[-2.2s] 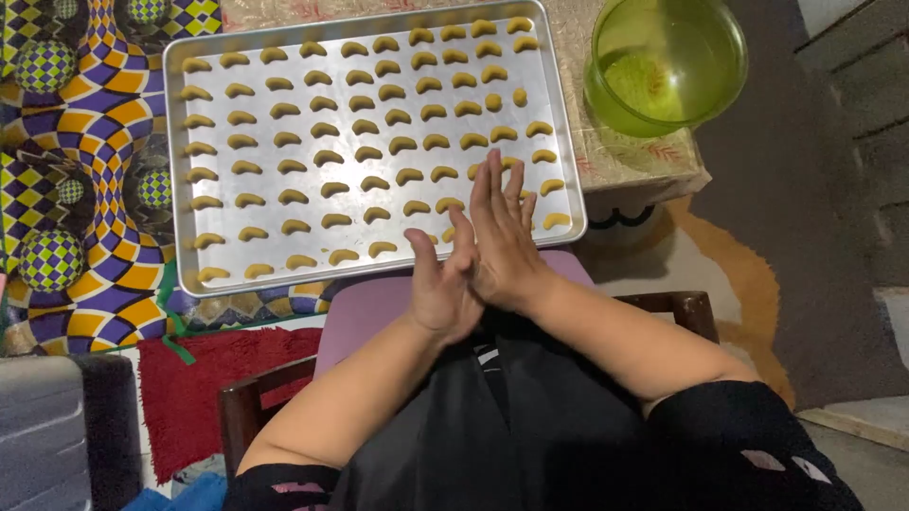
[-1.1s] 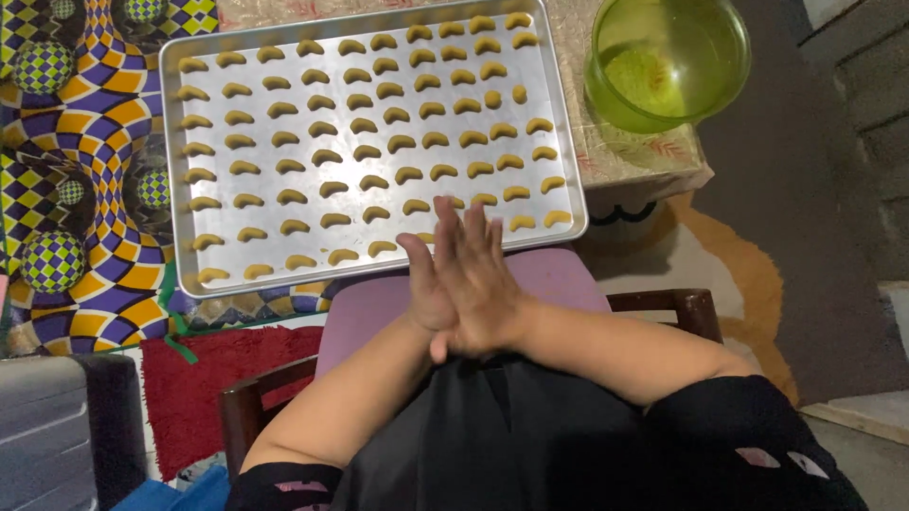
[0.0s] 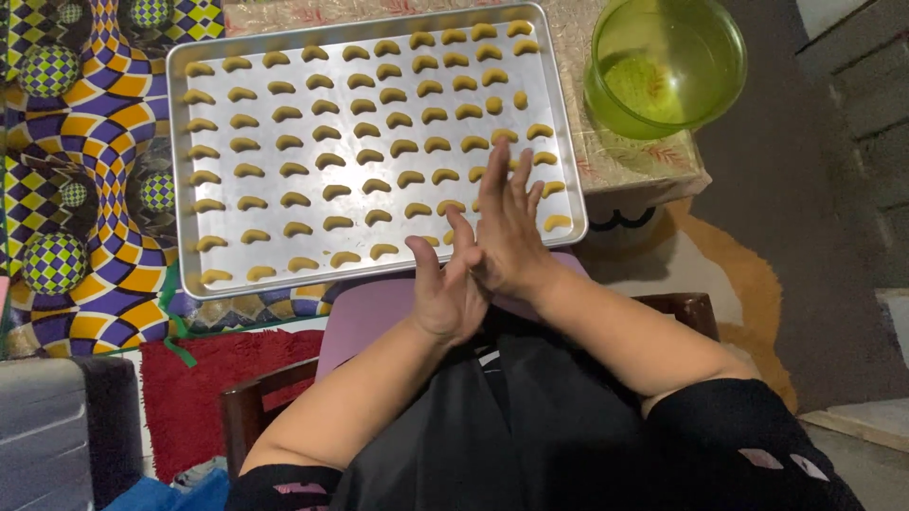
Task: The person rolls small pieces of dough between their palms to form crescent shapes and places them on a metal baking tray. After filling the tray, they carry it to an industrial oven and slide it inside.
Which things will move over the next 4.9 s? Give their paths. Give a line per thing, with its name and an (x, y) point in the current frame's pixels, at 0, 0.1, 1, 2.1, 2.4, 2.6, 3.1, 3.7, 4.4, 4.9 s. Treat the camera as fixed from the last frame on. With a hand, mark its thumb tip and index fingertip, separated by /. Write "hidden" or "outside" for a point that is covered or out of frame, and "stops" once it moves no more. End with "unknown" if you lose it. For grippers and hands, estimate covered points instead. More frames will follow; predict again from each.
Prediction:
small yellow dough piece: hidden (473, 265) (459, 262) (476, 213) (529, 100) (528, 85) (529, 78) (530, 69) stops
small yellow dough piece: (520, 101) (520, 101) (520, 101) (520, 101) (520, 101) (520, 101) (520, 101) (448, 206) hidden hidden
left hand: (392, 241)/(469, 187) (401, 242)/(467, 192) (385, 230)/(454, 201) (440, 203)/(414, 187) (434, 197)/(410, 191) (443, 201)/(426, 193) (448, 203)/(433, 191) (415, 182)/(448, 188) (427, 212)/(501, 200) (407, 257)/(489, 211)
right hand: (468, 269)/(500, 147) (453, 285)/(492, 160) (472, 275)/(473, 229) (475, 223)/(471, 212) (536, 109)/(538, 101) (532, 93)/(534, 83) (536, 92)/(536, 81) (444, 218)/(444, 203) (406, 338)/(435, 196) (439, 364)/(444, 248)

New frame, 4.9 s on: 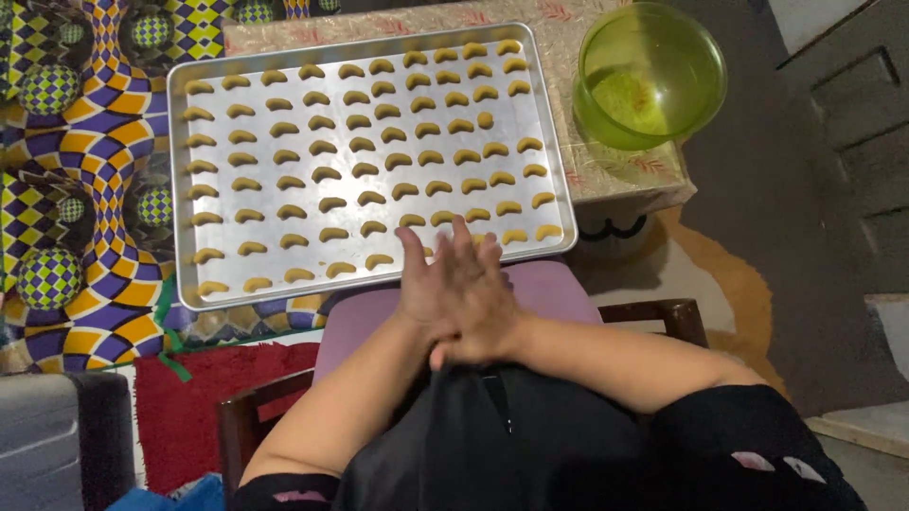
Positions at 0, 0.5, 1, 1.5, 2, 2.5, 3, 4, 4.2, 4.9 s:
left hand: (399, 264)/(480, 220) (396, 214)/(504, 226) (412, 220)/(517, 229) (408, 223)/(500, 221) (415, 234)/(502, 234) (397, 258)/(442, 187) (396, 241)/(473, 223) (396, 217)/(493, 217) (416, 229)/(510, 235) (388, 231)/(487, 219)
right hand: (431, 370)/(436, 256) (440, 268)/(473, 194) (435, 283)/(479, 180) (430, 272)/(460, 196) (412, 362)/(430, 241) (421, 371)/(425, 260) (427, 358)/(431, 253) (451, 287)/(459, 208) (427, 295)/(434, 212) (444, 276)/(452, 188)

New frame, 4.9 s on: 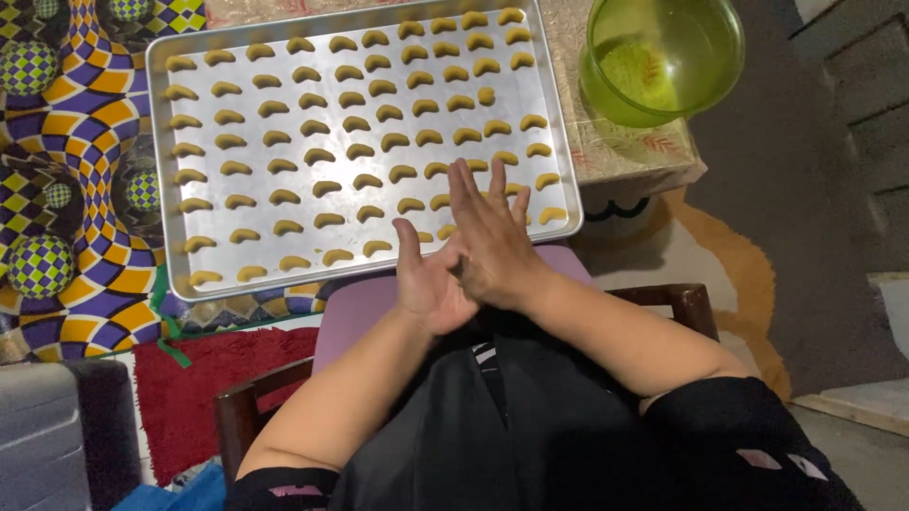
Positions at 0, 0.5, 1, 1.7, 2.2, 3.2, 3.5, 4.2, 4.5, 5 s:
small yellow dough piece: hidden hidden hidden hidden hidden (452, 260) (460, 268) (503, 151) (524, 103) (523, 101)
left hand: (385, 220)/(489, 204) (399, 224)/(499, 204) (419, 372)/(420, 219) (386, 234)/(462, 179) (387, 230)/(461, 180) (376, 230)/(445, 196) (415, 212)/(424, 180) (423, 197)/(411, 188) (441, 194)/(427, 194) (449, 200)/(437, 195)
right hand: (445, 266)/(451, 173) (434, 289)/(451, 174) (423, 306)/(454, 199) (449, 270)/(484, 158) (453, 258)/(488, 148) (452, 272)/(446, 248) (461, 275)/(455, 263) (503, 162)/(509, 152) (531, 112)/(532, 104) (532, 111)/(531, 102)

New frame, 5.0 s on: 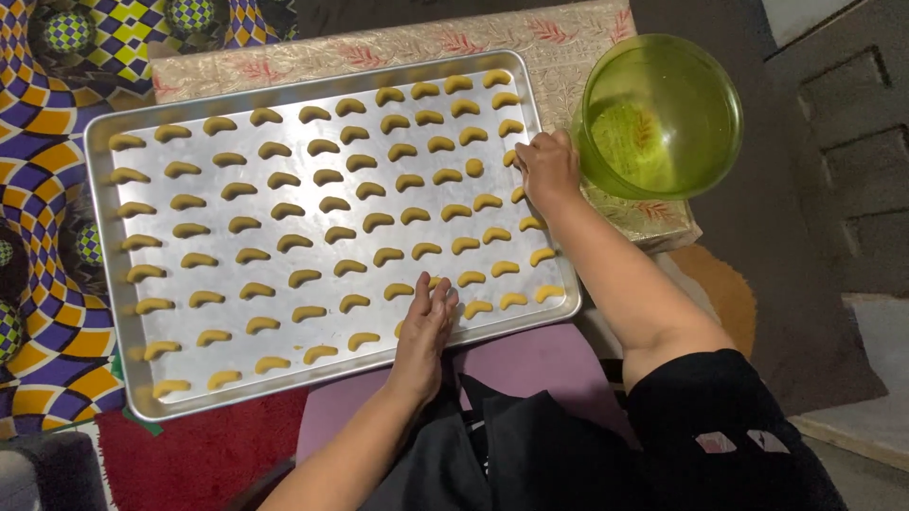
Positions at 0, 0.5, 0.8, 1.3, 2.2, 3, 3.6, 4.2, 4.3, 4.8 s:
small yellow dough piece: (474, 168) (474, 168) (474, 168) (475, 182) hidden hidden hidden (467, 422) hidden hidden
left hand: (440, 299)/(424, 276) (443, 301)/(428, 276) (442, 299)/(428, 274) (412, 282)/(418, 268) (402, 320)/(482, 296) (407, 331)/(521, 314) (389, 349)/(476, 311) (375, 353)/(485, 296) (390, 350)/(504, 315) (392, 347)/(493, 299)
right hand: (518, 163)/(517, 154) (521, 163)/(518, 151) (510, 165)/(513, 142) (470, 197)/(471, 169) (430, 351)/(438, 278) (434, 353)/(474, 275) (414, 499)/(424, 370) (432, 421)/(463, 298) (455, 384)/(486, 264) (443, 389)/(479, 264)

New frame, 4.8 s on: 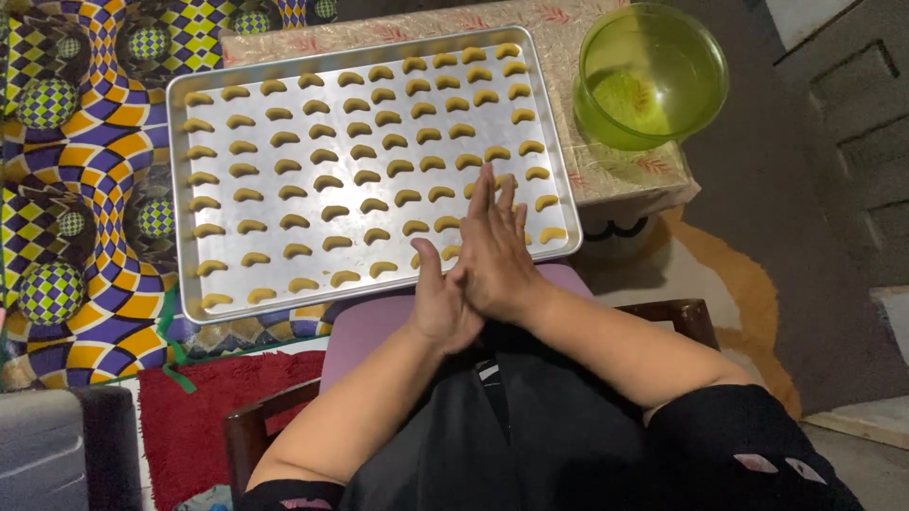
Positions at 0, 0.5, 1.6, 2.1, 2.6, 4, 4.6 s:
left hand: (404, 231)/(495, 212) (410, 232)/(492, 238) (407, 226)/(515, 224) (412, 247)/(494, 220) (406, 236)/(494, 213) (396, 237)/(480, 207) (405, 231)/(499, 212)
right hand: (448, 276)/(482, 178) (440, 278)/(479, 173) (436, 301)/(461, 195) (429, 294)/(456, 207) (433, 315)/(457, 202) (461, 279)/(477, 181) (432, 327)/(445, 214)

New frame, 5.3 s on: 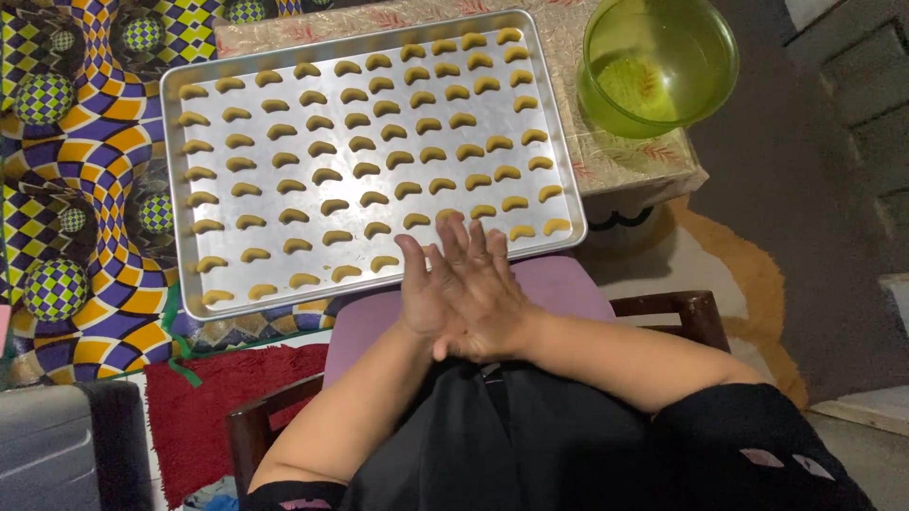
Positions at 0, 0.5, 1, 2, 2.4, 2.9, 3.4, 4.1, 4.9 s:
left hand: (398, 240)/(480, 219) (407, 239)/(489, 221) (404, 246)/(482, 224) (409, 242)/(488, 215) (433, 355)/(419, 229) (427, 327)/(423, 224) (407, 239)/(498, 220) (392, 234)/(494, 221) (379, 236)/(463, 192)
right hand: (431, 362)/(429, 248) (432, 364)/(428, 250) (426, 357)/(421, 247) (426, 354)/(424, 247) (435, 314)/(446, 205) (428, 327)/(436, 217) (420, 324)/(429, 223) (440, 319)/(446, 223) (435, 291)/(447, 204)

